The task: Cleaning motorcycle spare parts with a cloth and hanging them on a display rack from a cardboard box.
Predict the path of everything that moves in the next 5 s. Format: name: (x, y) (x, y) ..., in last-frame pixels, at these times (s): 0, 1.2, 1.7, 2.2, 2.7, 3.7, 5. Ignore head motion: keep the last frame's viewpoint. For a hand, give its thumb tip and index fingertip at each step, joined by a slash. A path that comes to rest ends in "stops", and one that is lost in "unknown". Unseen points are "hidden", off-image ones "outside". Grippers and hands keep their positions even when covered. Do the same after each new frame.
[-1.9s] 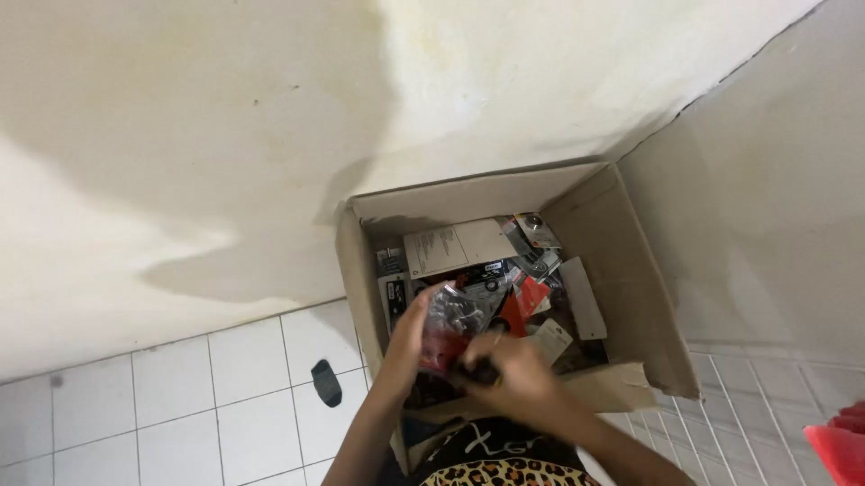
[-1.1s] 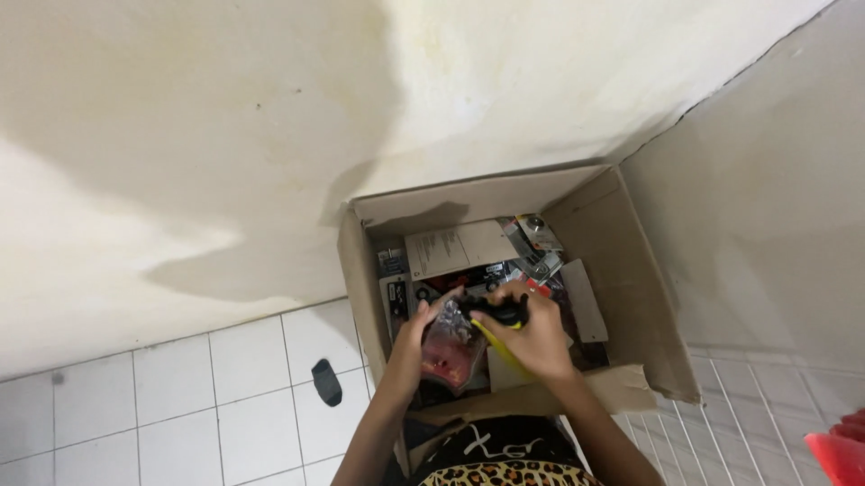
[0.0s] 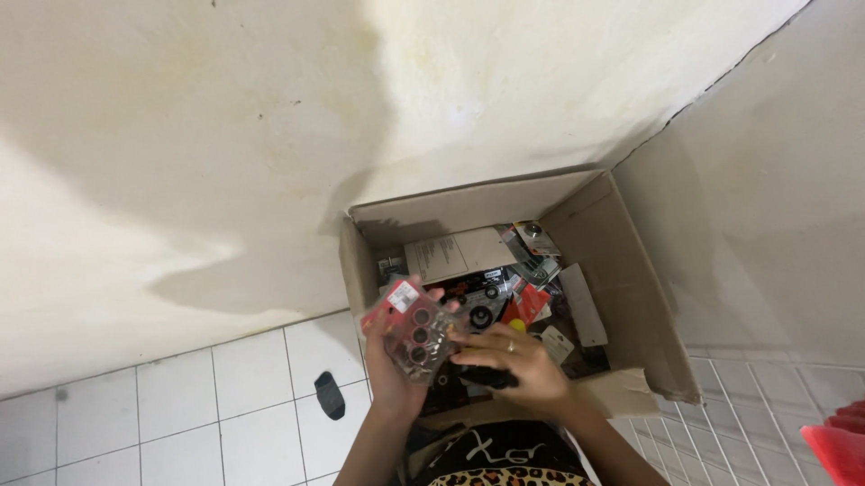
small red blister pack of rollers: (416, 331) (429, 321) (446, 347) (439, 336) (447, 364) (432, 337) (444, 353)
yellow and black cloth: (492, 367) (463, 375) (503, 304) (485, 337) (484, 336) (516, 354) (482, 338)
left hand: (378, 306)/(418, 280) (382, 302)/(429, 268) (419, 310)/(462, 295) (399, 300)/(457, 292) (414, 319)/(463, 324) (382, 311)/(433, 277) (406, 309)/(436, 285)
right hand: (477, 387)/(461, 355) (440, 387)/(432, 364) (480, 361)/(451, 351) (449, 374)/(432, 347) (453, 342)/(455, 323) (480, 364)/(487, 337) (427, 418)/(465, 406)

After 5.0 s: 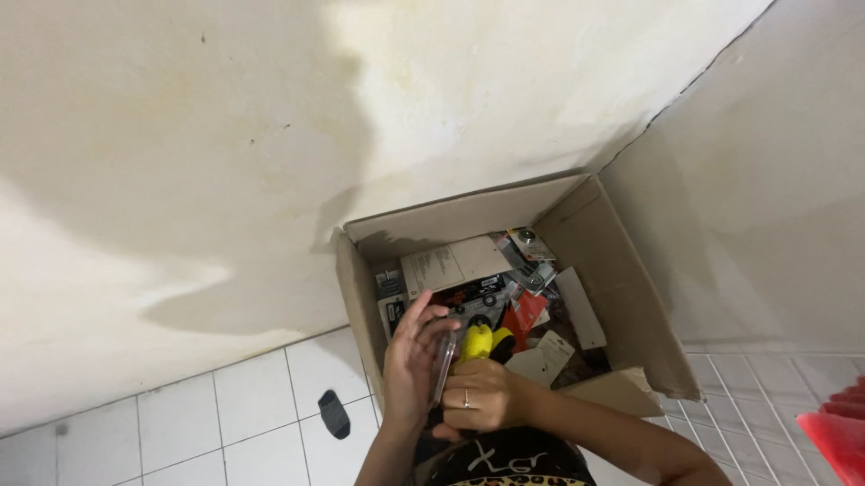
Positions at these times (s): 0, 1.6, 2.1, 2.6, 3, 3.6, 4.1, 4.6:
small red blister pack of rollers: (445, 362) (533, 446) outside outside outside outside outside hidden
yellow and black cloth: (482, 346) (559, 341) stops
right hand: (431, 429)/(468, 414) (558, 478)/(570, 474) outside outside outside outside outside outside

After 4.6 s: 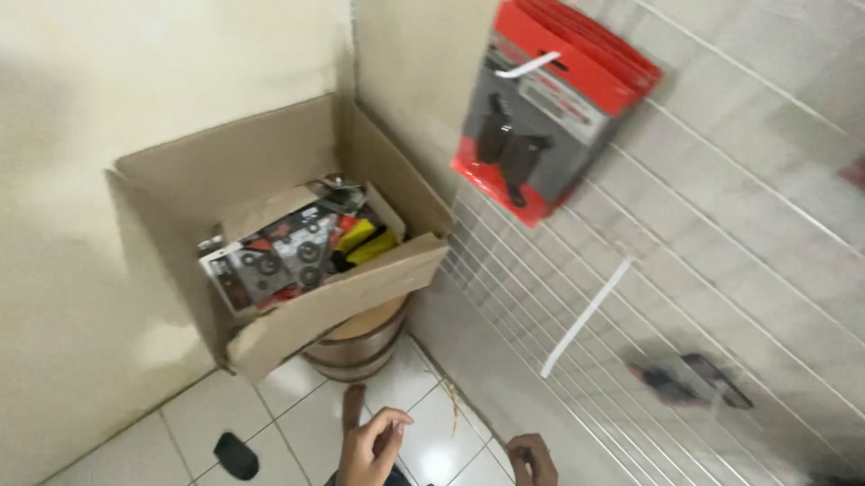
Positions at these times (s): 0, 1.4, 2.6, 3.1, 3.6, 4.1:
yellow and black cloth: (362, 243) (341, 261) (292, 236) (279, 226) (279, 249) (268, 245)
left hand: (401, 431)/(407, 430) (282, 286)/(279, 288) (260, 247)/(251, 239) (258, 257)/(257, 235) (255, 243)/(258, 224) (209, 239)/(217, 205)
right hand: (519, 450)/(515, 448) (334, 245)/(332, 233) (303, 202)/(308, 189) (267, 250)/(254, 236) (289, 224)/(269, 208) (322, 226)/(314, 219)

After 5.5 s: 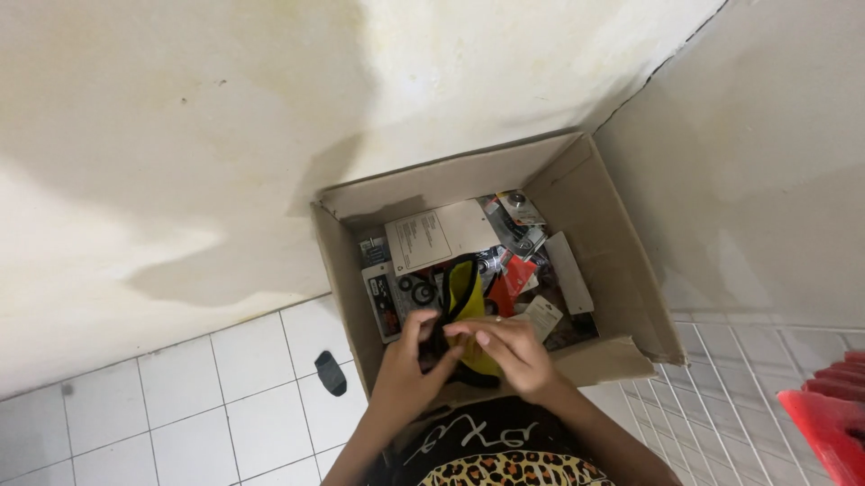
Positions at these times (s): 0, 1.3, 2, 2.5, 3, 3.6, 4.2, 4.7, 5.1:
yellow and black cloth: (468, 324) (468, 343) (469, 329) (468, 338) (480, 351) (478, 352) (475, 310) (458, 307) (453, 321)
left hand: (459, 351)/(439, 317) (449, 341)/(445, 310) (466, 339)/(444, 319) (448, 332)/(436, 327) (457, 337)/(456, 317) (473, 358)/(447, 293) (458, 331)/(431, 286) (461, 340)/(439, 307) (449, 340)/(455, 288)
right hand: (480, 332)/(459, 326) (483, 347)/(489, 333) (486, 346)/(491, 335) (487, 341)/(490, 331) (476, 332)/(477, 314) (498, 336)/(500, 317) (547, 340)/(517, 275) (468, 349)/(466, 320) (449, 396)/(462, 344)

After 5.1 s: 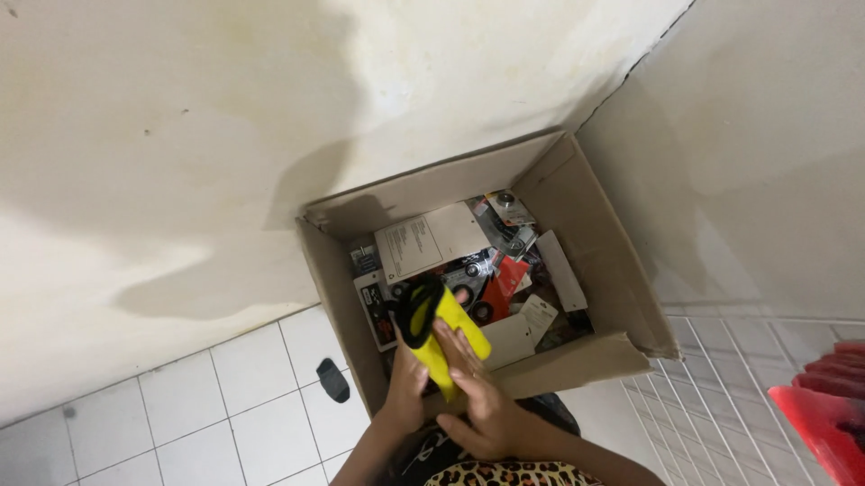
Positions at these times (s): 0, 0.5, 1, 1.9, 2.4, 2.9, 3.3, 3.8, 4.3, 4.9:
yellow and black cloth: (441, 331) (479, 305) (556, 270) (583, 279) (526, 312) (544, 295) (472, 319) (463, 335) (439, 313) (420, 322)
grey, black and orange card of ring seals: (468, 281) (468, 281) (468, 281) (467, 281) (502, 289) (440, 316) (435, 320) (429, 334) (423, 345) (435, 360)
left hand: (436, 351)/(442, 296) (441, 329)/(430, 299) (397, 303)/(397, 290) (448, 275)/(446, 265) (494, 265)/(484, 260) (423, 304)/(434, 298) (406, 308)/(417, 301) (391, 305)/(420, 296) (400, 310)/(423, 301) (432, 336)/(440, 325)
right hand: (441, 405)/(449, 354) (499, 328)/(498, 301) (580, 286)/(601, 252) (601, 277)/(619, 258) (530, 296)/(532, 277) (550, 283)/(551, 263) (473, 326)/(476, 288) (452, 336)/(450, 307) (441, 321)/(441, 285) (431, 300)/(413, 288)

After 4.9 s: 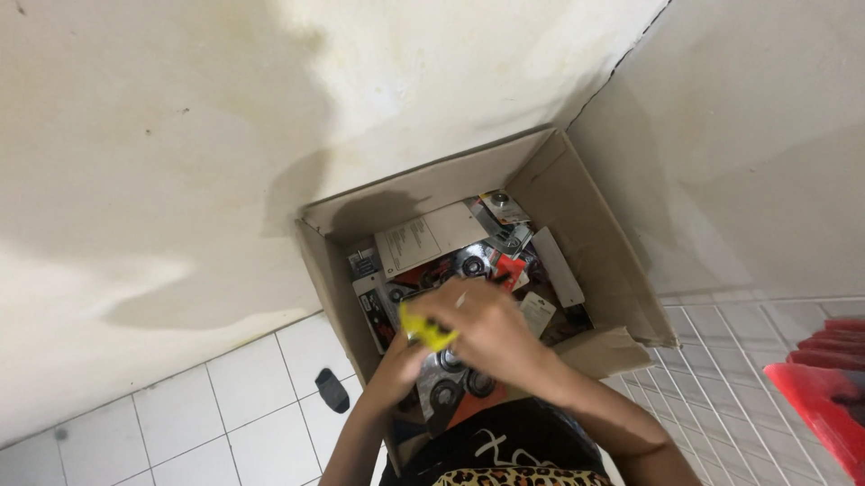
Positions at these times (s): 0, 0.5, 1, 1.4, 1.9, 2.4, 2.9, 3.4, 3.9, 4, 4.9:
yellow and black cloth: (428, 328) (429, 310) (459, 310) (483, 326) (492, 328) (469, 336) (479, 337) (464, 351) (472, 329) (483, 332) (514, 329)
grey, black and orange card of ring seals: (449, 364) (453, 362) (447, 354) (426, 334) (421, 325) (424, 311) (403, 300) (415, 302) (417, 313) (414, 316) (480, 312)
left hand: (438, 342)/(445, 331) (439, 345)/(448, 334) (434, 343)/(441, 331) (411, 333)/(419, 320) (403, 318)/(408, 305) (408, 314)/(413, 300) (383, 304)/(398, 292) (397, 304)/(407, 292) (403, 310)/(409, 302) (398, 311)/(405, 305) (397, 302)/(406, 295)
right hand: (438, 305)/(420, 294) (430, 313)/(413, 303) (467, 296)/(444, 298) (498, 324)/(470, 303) (488, 335)/(477, 306) (458, 345)/(458, 319) (464, 350)/(464, 328) (459, 353)/(458, 326) (480, 343)/(469, 308) (495, 340)/(480, 304) (482, 305)/(479, 294)

